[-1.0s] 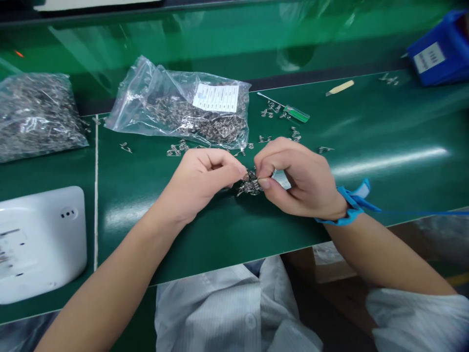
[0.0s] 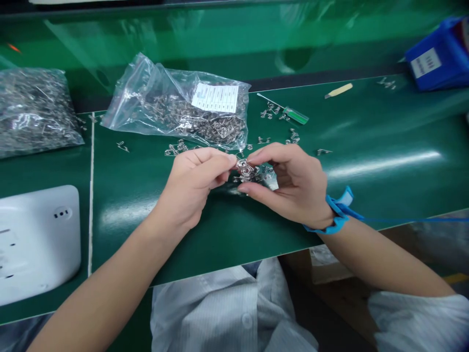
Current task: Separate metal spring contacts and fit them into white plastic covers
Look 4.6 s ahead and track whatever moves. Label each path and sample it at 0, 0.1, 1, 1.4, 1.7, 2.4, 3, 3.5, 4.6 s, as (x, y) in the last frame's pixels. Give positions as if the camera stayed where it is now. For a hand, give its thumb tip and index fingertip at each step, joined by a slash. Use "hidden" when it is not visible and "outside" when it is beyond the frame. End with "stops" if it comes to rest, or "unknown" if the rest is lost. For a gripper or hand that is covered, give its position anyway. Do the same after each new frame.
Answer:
tangled bunch of metal spring contacts: (245, 171) (243, 172) (251, 156) (247, 159) (244, 163) (255, 164) (261, 170) (269, 165) (268, 160)
left hand: (237, 157)/(229, 173) (237, 155)/(231, 169) (250, 164)/(238, 178) (244, 171)/(245, 187) (241, 171)/(246, 184) (245, 161)/(238, 169) (248, 165)/(240, 176) (268, 176)/(258, 173) (252, 167)/(247, 178)
right hand: (238, 190)/(251, 169) (236, 195)/(255, 175) (239, 182)/(249, 171) (255, 169)/(245, 169) (249, 175)/(252, 163) (261, 167)/(263, 160) (251, 183)/(257, 171) (258, 174)/(268, 171) (268, 162)/(278, 158)

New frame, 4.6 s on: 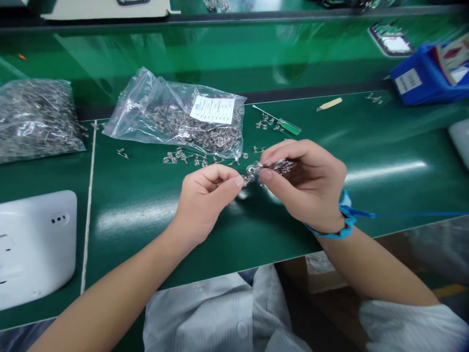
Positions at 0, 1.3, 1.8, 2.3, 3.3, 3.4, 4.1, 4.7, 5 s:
tangled bunch of metal spring contacts: (260, 171) (249, 171) (185, 217) (184, 221) (188, 237) (182, 242) (194, 243) (197, 239) (200, 230)
left hand: (246, 177)/(241, 187) (229, 163)/(222, 177) (188, 214)/(185, 205) (191, 229)/(174, 208) (180, 238)/(176, 238) (174, 236)/(170, 231) (187, 240)/(192, 247) (194, 239)/(199, 233) (196, 235)/(200, 240)
right hand: (260, 173)/(268, 170) (250, 179)/(254, 166) (184, 214)/(191, 212) (186, 227)/(185, 214) (204, 234)/(197, 231) (210, 232)/(197, 234) (207, 250)/(194, 256) (208, 237)/(196, 244) (202, 239)/(199, 245)

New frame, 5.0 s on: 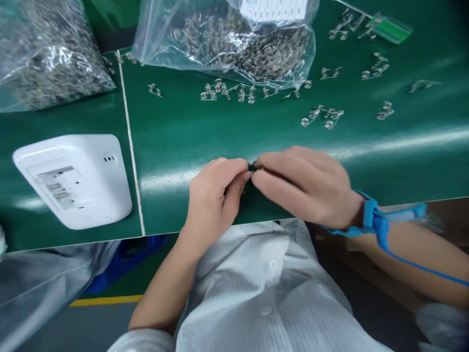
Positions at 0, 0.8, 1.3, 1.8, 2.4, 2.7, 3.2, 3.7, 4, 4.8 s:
tangled bunch of metal spring contacts: (251, 168) (255, 177) (255, 197) (256, 214) (297, 205) (283, 194) (265, 179) (249, 110) (255, 109) (268, 110)
left hand: (248, 173)/(250, 180) (248, 187)/(248, 185) (268, 176)/(253, 178) (287, 215)/(263, 214) (314, 209)/(317, 218) (307, 209)/(304, 219) (302, 140)/(268, 140) (264, 99)/(252, 102) (275, 105)/(256, 93) (261, 112)/(257, 85)
right hand: (256, 177)/(251, 183) (266, 176)/(262, 182) (286, 192)/(293, 189) (293, 216)/(290, 224) unknown

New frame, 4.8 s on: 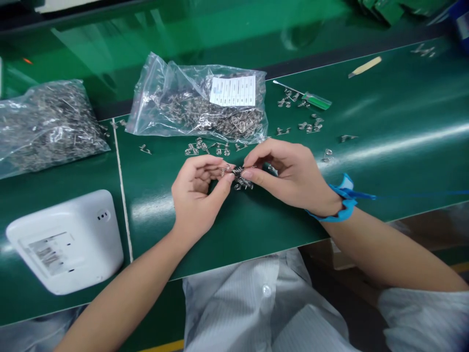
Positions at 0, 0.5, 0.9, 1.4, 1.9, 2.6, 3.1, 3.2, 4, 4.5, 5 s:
tangled bunch of metal spring contacts: (239, 177) (235, 177) (234, 170) (233, 174) (235, 175) (241, 188) (242, 184) (242, 179) (238, 179) (243, 182) (237, 176)
left hand: (234, 176)/(227, 162) (236, 180)/(241, 176) (234, 178)/(235, 173) (234, 182)/(236, 189) (236, 185)/(237, 164) (237, 191)/(242, 185) (242, 194)/(246, 182) (238, 189)/(247, 182) (234, 186)/(236, 183) (236, 196)/(238, 195) (228, 192)/(234, 196)
right hand: (239, 177)/(244, 173) (239, 178)/(240, 174) (247, 172)/(241, 178) (241, 181)/(246, 186) (246, 186)/(250, 189) (247, 194)/(255, 196) (246, 199)/(260, 197) (246, 196)/(260, 197) (245, 188)/(252, 198) (252, 186)/(257, 190) (249, 180)/(244, 184)

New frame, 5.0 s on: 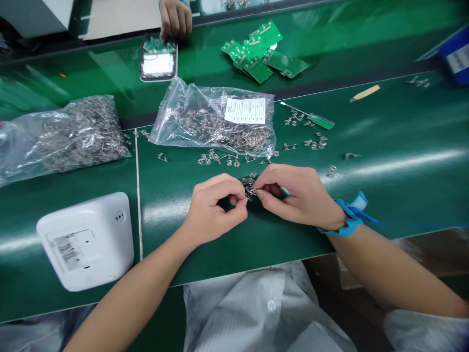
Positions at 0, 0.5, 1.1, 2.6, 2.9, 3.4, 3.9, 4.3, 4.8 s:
tangled bunch of metal spring contacts: (249, 186) (247, 184) (247, 188) (246, 187) (253, 187) (255, 187) (258, 192) stops
left hand: (240, 200)/(246, 204) (243, 197)/(249, 203) (246, 192)/(242, 198) (237, 201)/(233, 187) (255, 197)/(251, 188) (250, 193)/(248, 194) (249, 200)/(255, 205) (249, 204)/(255, 212) (246, 202)/(257, 209)
right hand: (260, 190)/(256, 193) (258, 191)/(260, 196) (256, 189)/(257, 196) (258, 185)/(261, 178) (258, 188)/(259, 180) (261, 184)/(263, 180) (261, 183)/(255, 184) (260, 190)/(266, 195) (267, 185)/(266, 196)

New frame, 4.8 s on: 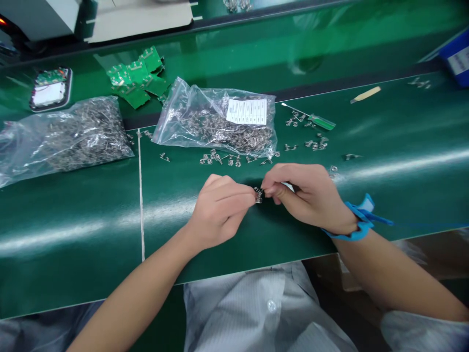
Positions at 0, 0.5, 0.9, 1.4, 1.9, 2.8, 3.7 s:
tangled bunch of metal spring contacts: (259, 195) (261, 193) (255, 193) (250, 196) (250, 191) (248, 197) (257, 189)
left hand: (248, 201)/(259, 207) (248, 199)/(256, 206) (247, 194)/(244, 197) (249, 195)/(242, 194) (248, 190)/(248, 194) stops
right hand: (269, 184)/(267, 195) (272, 184)/(256, 182) (276, 192)/(271, 193) (277, 183)/(271, 186) (257, 192)/(249, 191) (251, 199)/(252, 194) (259, 187)/(251, 188)

